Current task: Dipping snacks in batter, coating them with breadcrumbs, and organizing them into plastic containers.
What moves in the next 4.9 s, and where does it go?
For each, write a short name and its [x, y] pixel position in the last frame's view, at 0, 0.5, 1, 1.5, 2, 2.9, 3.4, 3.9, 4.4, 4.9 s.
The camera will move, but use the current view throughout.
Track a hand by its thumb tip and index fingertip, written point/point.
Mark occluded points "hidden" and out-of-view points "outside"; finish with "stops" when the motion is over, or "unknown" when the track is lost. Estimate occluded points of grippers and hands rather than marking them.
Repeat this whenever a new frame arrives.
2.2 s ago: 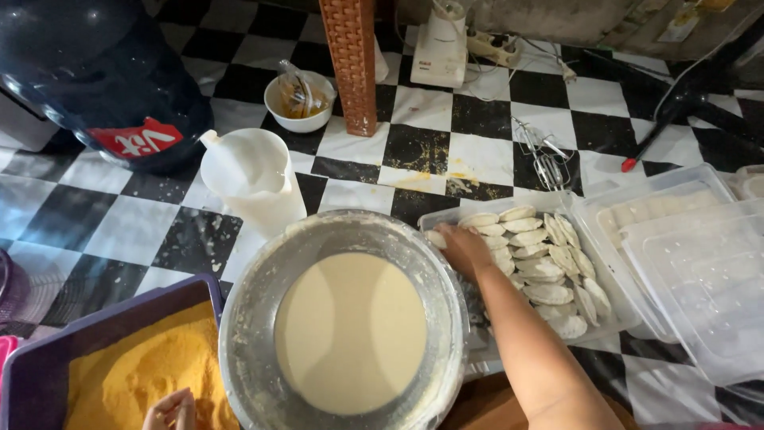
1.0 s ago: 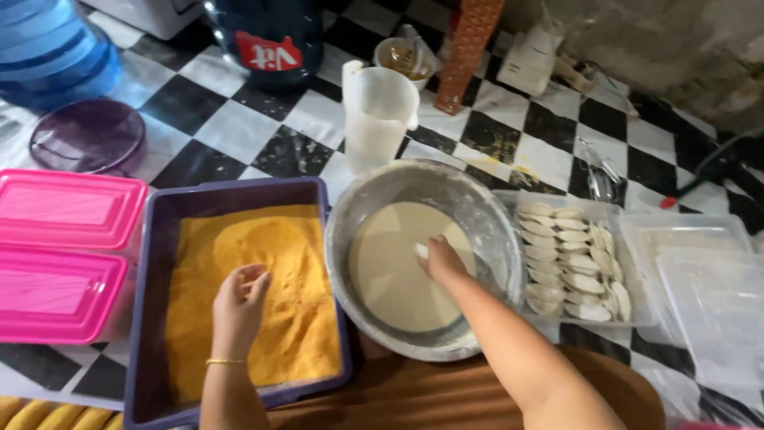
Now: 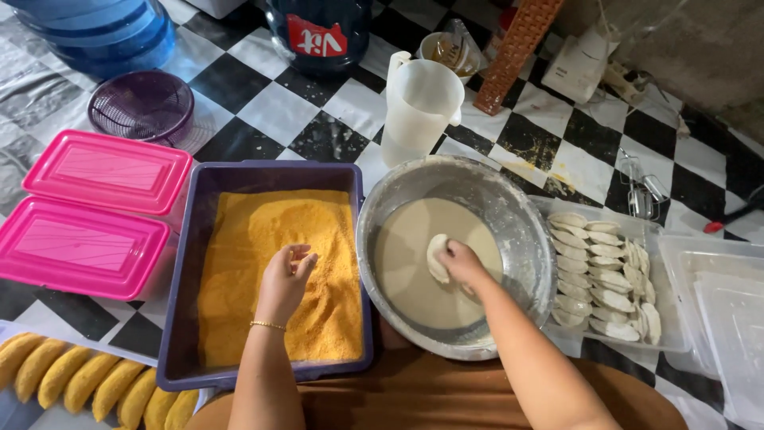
crescent-shaped dumpling: [437, 257] [441, 266] [435, 260] [324, 295] [318, 290] [309, 283] [321, 284] [298, 231] stops
crescent-shaped dumpling: hidden hidden hidden hidden hidden [578, 266] [451, 262] [452, 250] [443, 247] [448, 258]
left hand: [317, 258]/[310, 251] [318, 259]/[311, 252] [327, 278]/[319, 256] [303, 258]/[302, 279] [323, 272]/[301, 259] [322, 279]/[303, 273] [314, 257]/[313, 263] [288, 233]/[274, 231] [291, 237]/[285, 235] [300, 245]/[291, 244]
right hand: [433, 257]/[436, 254] [456, 232]/[435, 255] [428, 250]/[429, 247] [342, 268]/[340, 267] [568, 276]/[570, 269] [574, 270]/[575, 262] [453, 267]/[455, 261] [450, 244]/[447, 246] [440, 248]/[444, 226] [454, 230]/[436, 232]

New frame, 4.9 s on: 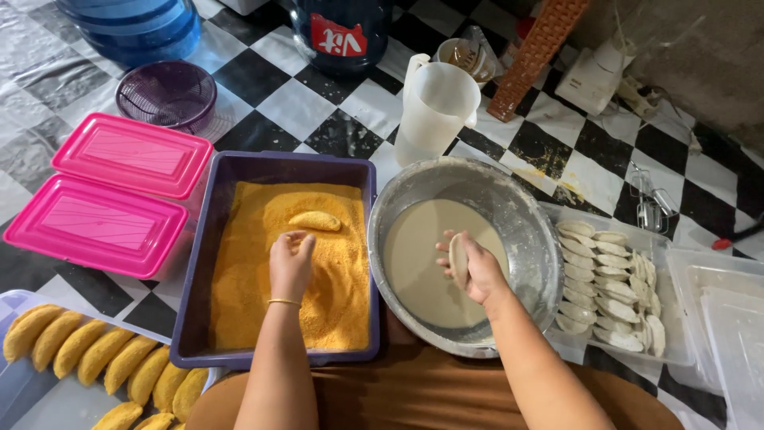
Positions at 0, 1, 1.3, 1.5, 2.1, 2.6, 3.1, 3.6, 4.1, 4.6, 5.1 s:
crescent-shaped dumpling: [458, 259] [330, 277] [318, 284] [321, 278] [339, 270] [339, 271] [341, 273] [341, 277] [346, 266] [334, 276] [286, 229]
crescent-shaped dumpling: hidden hidden hidden hidden hidden hidden hidden hidden [511, 247] [453, 270] [459, 243]
left hand: [315, 237]/[305, 236] [343, 297]/[325, 274] [337, 269]/[310, 255] [297, 252]/[264, 262] [347, 287]/[333, 282] [315, 245]/[326, 255] [349, 295]/[333, 271] [333, 247]/[333, 264] [345, 289]/[343, 258] [316, 234]/[332, 241] [302, 235]/[288, 234]
right hand: [467, 232]/[449, 233] [450, 235]/[450, 227] [621, 284]/[622, 281] [596, 308]/[600, 312] [578, 306]/[589, 320] [577, 307]/[587, 317] [565, 314]/[567, 308] [556, 314]/[565, 303] [517, 248]/[522, 241] [446, 268]/[452, 260] [449, 257]/[450, 236]

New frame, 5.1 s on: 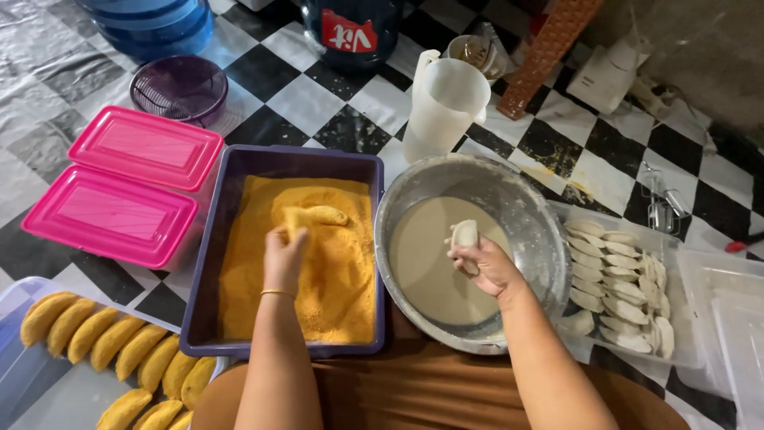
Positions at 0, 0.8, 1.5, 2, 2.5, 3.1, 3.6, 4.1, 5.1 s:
crescent-shaped dumpling: [292, 222] [266, 229] stops
crescent-shaped dumpling: [464, 238] [461, 257] [491, 252] [482, 248] [369, 274] [325, 264] [345, 260] [343, 267] [280, 212]
crescent-shaped dumpling: [575, 322] [575, 322] [575, 322] [575, 322] [575, 322] [575, 322] [585, 321] [594, 319] [462, 251]
left hand: [308, 228]/[294, 227] [300, 224]/[290, 221] [345, 246]/[333, 241] [333, 257]/[314, 254] [336, 254]/[316, 261] [339, 273]/[316, 259] [313, 242]/[320, 256] [350, 278]/[334, 277] [293, 219]/[269, 217]
right hand: [453, 252]/[455, 231] [484, 226]/[460, 236] [503, 234]/[473, 226] [470, 238]/[467, 250] [375, 278]/[369, 264] [596, 252]/[602, 249] [575, 311]/[580, 315] [592, 299]/[604, 324] [462, 246]/[460, 243]

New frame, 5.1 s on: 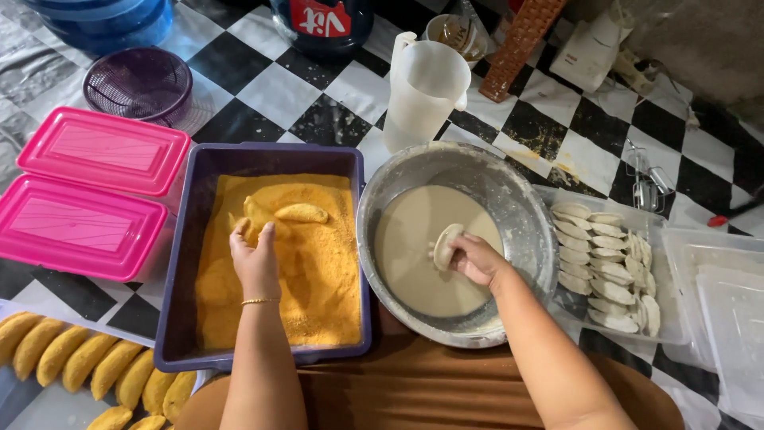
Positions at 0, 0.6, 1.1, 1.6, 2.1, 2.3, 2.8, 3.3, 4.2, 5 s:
crescent-shaped dumpling: [446, 246] [445, 240] [450, 252] [515, 237] [379, 251] [343, 270] [306, 253] [330, 267] [326, 272] [315, 247]
left hand: [269, 222]/[244, 221] [283, 225]/[273, 223] [286, 226]/[279, 224] [297, 231]/[291, 229] [321, 255]/[301, 266] [317, 240]/[316, 259] [323, 270]/[302, 259] [301, 238]/[308, 249] [299, 241]/[316, 248] [322, 254]/[312, 244]
right hand: [447, 241]/[445, 237] [453, 221]/[439, 221] [469, 219]/[442, 223] [492, 230]/[505, 219] [393, 261]/[380, 243] [354, 252]/[351, 249] [606, 247]/[603, 242] [565, 290]/[566, 268] [579, 283]/[585, 280] [454, 261]/[459, 241]

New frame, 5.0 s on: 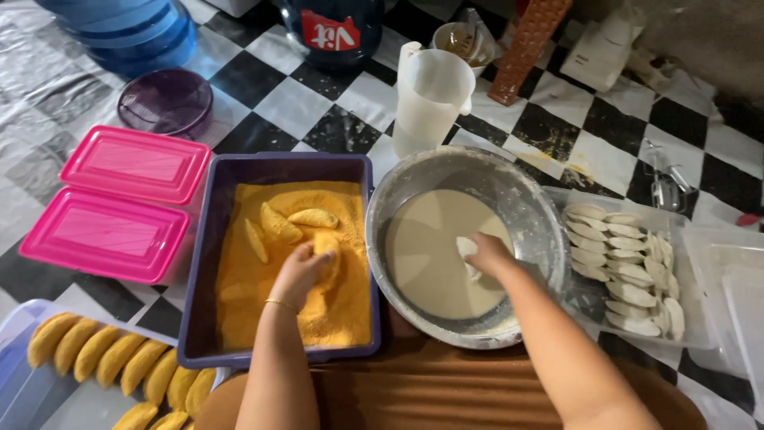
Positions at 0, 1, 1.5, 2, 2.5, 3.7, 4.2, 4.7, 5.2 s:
crescent-shaped dumpling: [325, 248] [291, 245] stops
crescent-shaped dumpling: [468, 256] [454, 243] [460, 241] [457, 235] [347, 279] [336, 271] [335, 299] [332, 297] hidden
crescent-shaped dumpling: hidden hidden hidden hidden hidden [581, 274] [602, 267] [477, 236] [459, 238]
left hand: [331, 255]/[322, 245] [297, 227]/[284, 220] [321, 229]/[316, 226] [332, 279]/[303, 281] [337, 254]/[336, 270] [350, 296]/[324, 292] [322, 263]/[314, 288] [344, 314]/[326, 297] [279, 260]/[231, 263]
right hand: [464, 263]/[469, 242] [443, 268]/[445, 236] [448, 267]/[460, 227] [452, 245]/[468, 209] [365, 260]/[360, 250] [576, 286]/[600, 268] [617, 258]/[604, 263] [472, 249]/[483, 238] [462, 228]/[458, 229]

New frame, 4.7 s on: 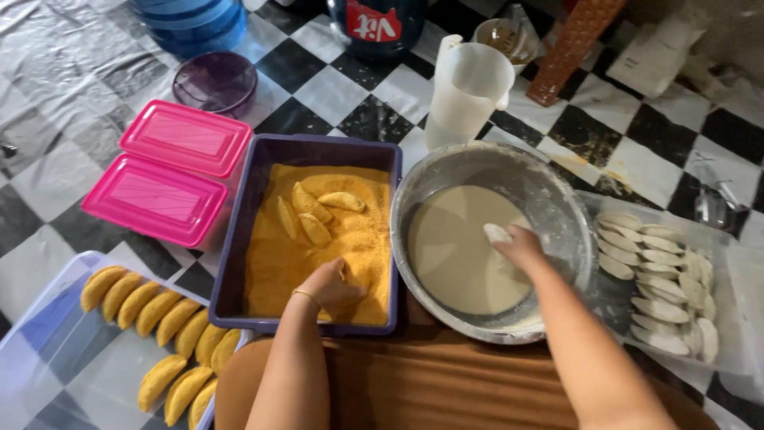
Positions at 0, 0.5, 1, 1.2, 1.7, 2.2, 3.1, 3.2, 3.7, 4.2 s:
crescent-shaped dumpling: [350, 279] hidden hidden hidden [268, 257] stops
crescent-shaped dumpling: [498, 234] [479, 234] [477, 233] [487, 232] [492, 244] [419, 240] [349, 271] [349, 271] [355, 273] [361, 244]
left hand: [360, 297]/[344, 280] [302, 241]/[256, 240] [321, 229]/[297, 224] [324, 228]/[302, 224] [371, 261]/[359, 250] [361, 263]/[333, 264] [331, 247]/[320, 262] [325, 253]/[310, 262] [348, 252]/[346, 252] [370, 261]/[361, 249]
right hand: [492, 246]/[504, 236] [483, 223]/[479, 223] [466, 258]/[469, 227] [475, 233]/[479, 234] [483, 239]/[485, 234] [426, 249]/[422, 228] [636, 273]/[645, 268] [616, 279]/[629, 265] [604, 275]/[618, 276] [628, 240]/[619, 227]

